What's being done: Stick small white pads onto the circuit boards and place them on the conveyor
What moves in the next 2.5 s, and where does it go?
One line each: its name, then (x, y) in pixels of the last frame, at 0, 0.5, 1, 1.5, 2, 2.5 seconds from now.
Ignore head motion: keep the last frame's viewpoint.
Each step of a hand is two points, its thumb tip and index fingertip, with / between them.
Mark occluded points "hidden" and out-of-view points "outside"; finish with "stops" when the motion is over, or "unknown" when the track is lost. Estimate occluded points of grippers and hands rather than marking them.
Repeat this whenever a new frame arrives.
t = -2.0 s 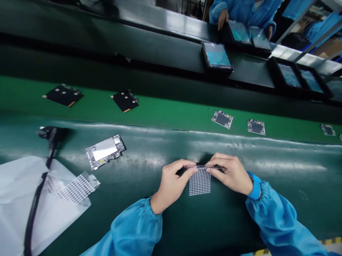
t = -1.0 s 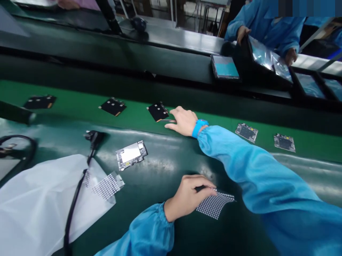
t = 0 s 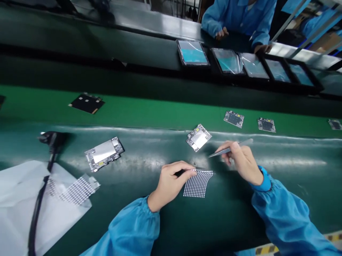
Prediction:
metal tweezers: (230, 149) (214, 156) (212, 155) (208, 132) (205, 132) (205, 133)
right hand: (230, 143)/(215, 152) (205, 162)/(205, 164) (204, 160)/(205, 161) (198, 135)/(198, 136) (195, 137)/(195, 139) (196, 138)/(194, 138)

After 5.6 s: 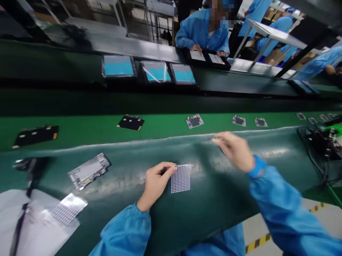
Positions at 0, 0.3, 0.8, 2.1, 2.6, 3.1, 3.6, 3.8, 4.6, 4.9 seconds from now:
circuit board with silver shield: (131, 122) (131, 122) (131, 122) (131, 122) (131, 122) (131, 122) (131, 122) (162, 121) (179, 143) (178, 156)
left hand: (176, 167)/(177, 167) (175, 167)/(176, 168) (175, 167)/(176, 167) (178, 169)/(178, 170) (178, 168)/(178, 171) (178, 168)/(179, 170) (179, 169)/(179, 171) (178, 170)/(180, 171) (177, 169)/(178, 170) (181, 173)/(182, 175)
right hand: (212, 141)/(208, 139) (203, 138)/(199, 135) (206, 134)/(202, 132) (180, 162)/(178, 166) (176, 164)/(178, 167) (177, 149)/(180, 152) (164, 122)/(164, 118) (163, 130)/(163, 117) (187, 139)/(192, 151) (191, 161)/(194, 155)

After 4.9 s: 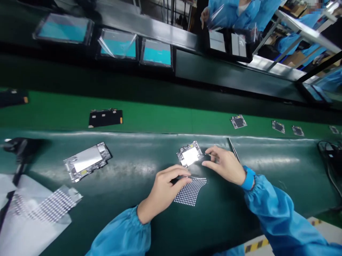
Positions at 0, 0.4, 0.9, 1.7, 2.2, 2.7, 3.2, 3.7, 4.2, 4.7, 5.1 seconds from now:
sheet of small white pads: (190, 191) (188, 193) (187, 192) (188, 193) (188, 193) (188, 194) (188, 182) (186, 185) stops
circuit board with silver shield: (190, 154) (190, 154) (190, 154) (190, 154) (190, 156) (204, 119) stops
circuit board with silver shield: (105, 118) (105, 118) (105, 118) (105, 118) (105, 118) (134, 121) (184, 137) stops
left hand: (190, 178)/(191, 179) (192, 178)/(193, 178) (192, 176)/(193, 176) (193, 176)/(193, 176) (192, 176)/(194, 177) (193, 178)/(193, 178) (185, 170)/(186, 170) (187, 171)/(186, 174) stops
right hand: (201, 164)/(204, 157) (192, 151)/(192, 155) (184, 151)/(185, 153) (183, 150)/(184, 149) (197, 159)/(191, 151) (148, 126)/(148, 119) (195, 158)/(196, 153) (186, 165)/(186, 169) (181, 169)/(186, 170) (183, 135)/(185, 140) (181, 146)/(182, 150)

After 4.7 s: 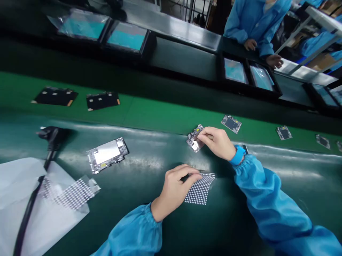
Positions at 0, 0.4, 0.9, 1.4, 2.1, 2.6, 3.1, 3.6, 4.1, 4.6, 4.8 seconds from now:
sheet of small white pads: (199, 188) (198, 188) (200, 187) (201, 188) (198, 194) (195, 197) stops
small pale yellow stick: hidden hidden (205, 164) (216, 161) hidden hidden hidden hidden hidden hidden hidden
left hand: (199, 174)/(201, 177) (199, 172)/(201, 176) (199, 173)/(200, 176) (197, 172)/(199, 168) (195, 171)/(199, 176) (193, 172)/(197, 178) stops
right hand: (199, 136)/(200, 141) (196, 148)/(197, 151) (204, 162)/(201, 164) (207, 162)/(203, 163) (204, 172)/(199, 172) (203, 172)/(200, 175) (203, 172)/(200, 175) (203, 172)/(201, 175) (204, 173)/(204, 179) (205, 174)/(206, 180) (205, 173)/(204, 178)

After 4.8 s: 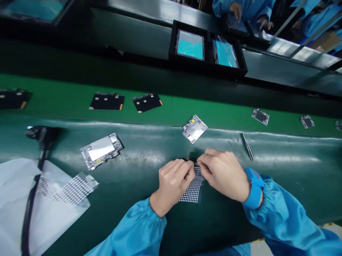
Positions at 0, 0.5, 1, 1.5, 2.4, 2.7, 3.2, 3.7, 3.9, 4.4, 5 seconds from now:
small pale yellow stick: hidden hidden (203, 158) (209, 153) (203, 158) (207, 149) (196, 128) (194, 127) (192, 127) hidden hidden
left hand: (190, 165)/(194, 169) (187, 162)/(193, 166) (189, 162)/(193, 166) (188, 161)/(193, 163) (189, 161)/(194, 165) (187, 161)/(194, 161) (188, 161)/(194, 163) stops
right hand: (201, 163)/(201, 168) (199, 159)/(197, 162) (195, 160)/(198, 162) (198, 155)/(200, 159) (194, 159)/(197, 162) (196, 153)/(201, 156) (192, 129)/(192, 130) (188, 128)/(190, 129) stops

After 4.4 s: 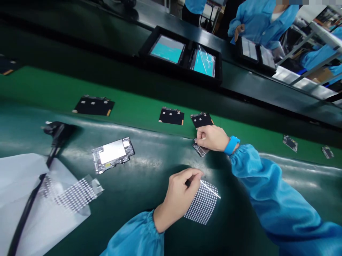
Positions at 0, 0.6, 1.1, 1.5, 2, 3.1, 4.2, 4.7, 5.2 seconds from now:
sheet of small white pads: (203, 203) (202, 203) (202, 201) (200, 200) (202, 192) (212, 192) (204, 195) stops
circuit board with silver shield: (202, 146) (202, 146) (204, 144) (214, 147) (270, 134) stops
circuit board with silver shield: (202, 120) (202, 120) (202, 120) (202, 120) (219, 123) (208, 148) stops
small pale yellow stick: hidden hidden (210, 135) (218, 153) hidden (234, 192) (228, 179) (226, 177) (226, 172)
left hand: (198, 175)/(204, 178) (198, 175)/(205, 178) (198, 175)/(204, 177) (197, 174)/(202, 176) (194, 170)/(198, 170) (211, 189)/(207, 172) (206, 181)/(207, 180) stops
right hand: (198, 141)/(200, 141) (198, 141)/(200, 141) (200, 143)/(200, 132) (210, 157)/(206, 140) (215, 132)/(220, 123) (218, 186)/(216, 184) (221, 176)/(219, 181) (219, 177)/(217, 180) (218, 174)/(220, 176)

